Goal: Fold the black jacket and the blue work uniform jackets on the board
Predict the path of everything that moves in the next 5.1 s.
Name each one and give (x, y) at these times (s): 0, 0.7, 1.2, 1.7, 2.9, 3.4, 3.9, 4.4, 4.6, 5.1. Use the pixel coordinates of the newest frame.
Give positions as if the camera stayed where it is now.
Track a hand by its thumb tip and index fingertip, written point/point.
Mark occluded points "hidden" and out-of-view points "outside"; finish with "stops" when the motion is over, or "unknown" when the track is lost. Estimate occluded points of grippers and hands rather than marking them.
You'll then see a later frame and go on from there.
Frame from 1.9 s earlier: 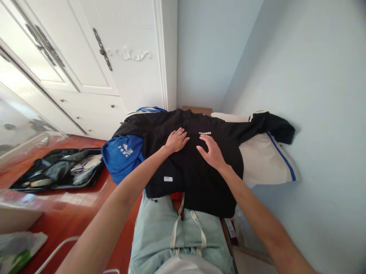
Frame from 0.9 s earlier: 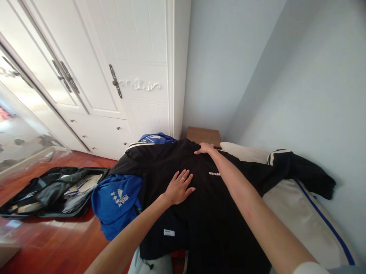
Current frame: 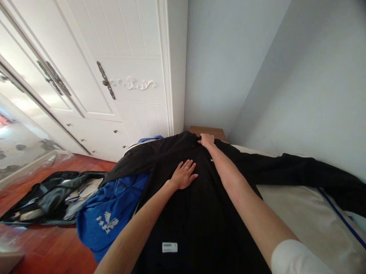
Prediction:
black jacket: (198, 190) (198, 198) (200, 193) (198, 194) (195, 195) (197, 196) (197, 190) stops
left hand: (198, 175)/(196, 165) (188, 170)/(184, 161) (208, 207)/(209, 187) (208, 208)/(210, 187) (207, 210)/(210, 187) (208, 211)/(208, 186) (206, 204)/(208, 187) (188, 249)/(190, 232) (171, 271)/(171, 258) (148, 267)/(147, 266)
right hand: (199, 141)/(201, 136) (198, 161)/(197, 152) (242, 155)/(242, 155) (226, 140)/(225, 141) (201, 138)/(201, 137) (197, 139)/(198, 137) (198, 186)/(192, 173) (200, 247)/(194, 221) (211, 273)/(205, 243) outside

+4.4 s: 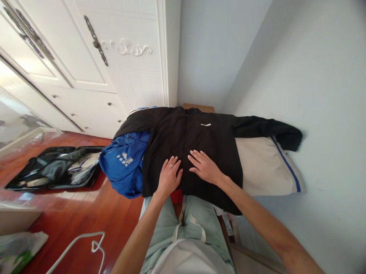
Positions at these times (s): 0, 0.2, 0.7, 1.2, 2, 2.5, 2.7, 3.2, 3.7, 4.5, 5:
left hand: (183, 170)/(184, 163) (171, 181)/(171, 176) (155, 188)/(154, 189) (178, 193)/(182, 195) (195, 199)/(192, 205) (198, 200)/(194, 197) (199, 201)/(194, 196) (193, 197)/(193, 194) (197, 202)/(191, 195) (189, 199)/(186, 201) (190, 207)/(186, 208)
right hand: (190, 169)/(186, 158) (196, 180)/(193, 167) (190, 206)/(190, 200) (197, 196)/(195, 199) (191, 215)/(191, 228) (198, 195)/(197, 198) (196, 190)/(198, 184) (197, 177)/(199, 181) (193, 189)/(198, 188) (200, 195)/(200, 198) (197, 206)/(201, 204)

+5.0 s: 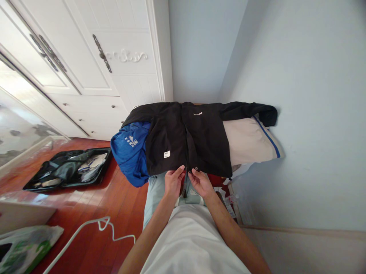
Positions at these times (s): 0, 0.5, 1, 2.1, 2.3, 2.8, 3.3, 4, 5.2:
left hand: (185, 166)/(182, 168) (183, 167)/(179, 168) (183, 166)/(179, 168) (184, 167)/(181, 172) (184, 166)/(181, 171) (184, 166)/(182, 172) (184, 169)/(181, 174) (185, 174)/(183, 175) (184, 173)/(186, 180)
right hand: (192, 170)/(195, 169) (190, 172)/(192, 171) (190, 172)/(192, 172) (189, 171)/(192, 171) (189, 171)/(192, 170) (189, 170)/(193, 170) (190, 169)/(194, 169) (190, 170)/(193, 171) (190, 169)/(195, 178)

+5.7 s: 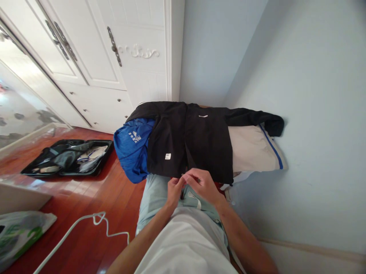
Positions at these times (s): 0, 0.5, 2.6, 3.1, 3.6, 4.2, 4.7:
right hand: (184, 175)/(183, 181) (188, 137)/(188, 137) (196, 111)/(196, 108) (182, 173)/(178, 167) (187, 178)/(185, 175) (186, 169)/(187, 171) (185, 170)/(187, 171)

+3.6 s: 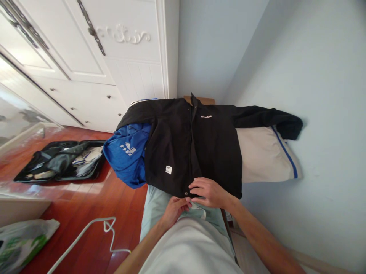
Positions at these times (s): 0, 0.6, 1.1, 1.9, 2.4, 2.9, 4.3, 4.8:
right hand: (192, 199)/(189, 194) (190, 186)/(192, 188) (189, 187)/(191, 187) (192, 185)/(194, 184) (192, 175)/(191, 177) (194, 145)/(193, 148) (191, 103)/(189, 105) (194, 98)/(193, 101)

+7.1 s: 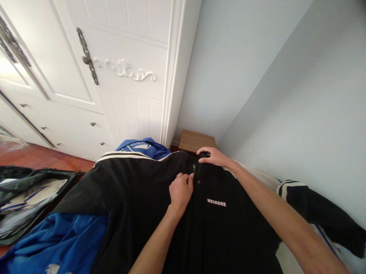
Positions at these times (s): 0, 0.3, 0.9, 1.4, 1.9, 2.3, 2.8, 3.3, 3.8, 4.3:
black jacket: (193, 225) (195, 222) (193, 218) (194, 217) (193, 217) (195, 219) (191, 219) (192, 222) (191, 221) (192, 217)
left hand: (190, 174)/(190, 180) (195, 154)/(197, 154) (192, 157)/(196, 154) (198, 152)/(197, 140) (197, 151)/(195, 150) (191, 163)/(192, 161) (193, 180)/(193, 173) (194, 183)/(196, 174) (191, 177)/(193, 169) (191, 150)/(189, 151)
right hand: (199, 160)/(196, 155) (208, 165)/(206, 159) (203, 157)/(201, 155) (197, 151)/(196, 150) (199, 150)/(197, 145) (197, 171)/(196, 166) (194, 168)/(196, 169) (197, 148)/(198, 149) (193, 152)/(191, 146) (198, 151)/(197, 148)

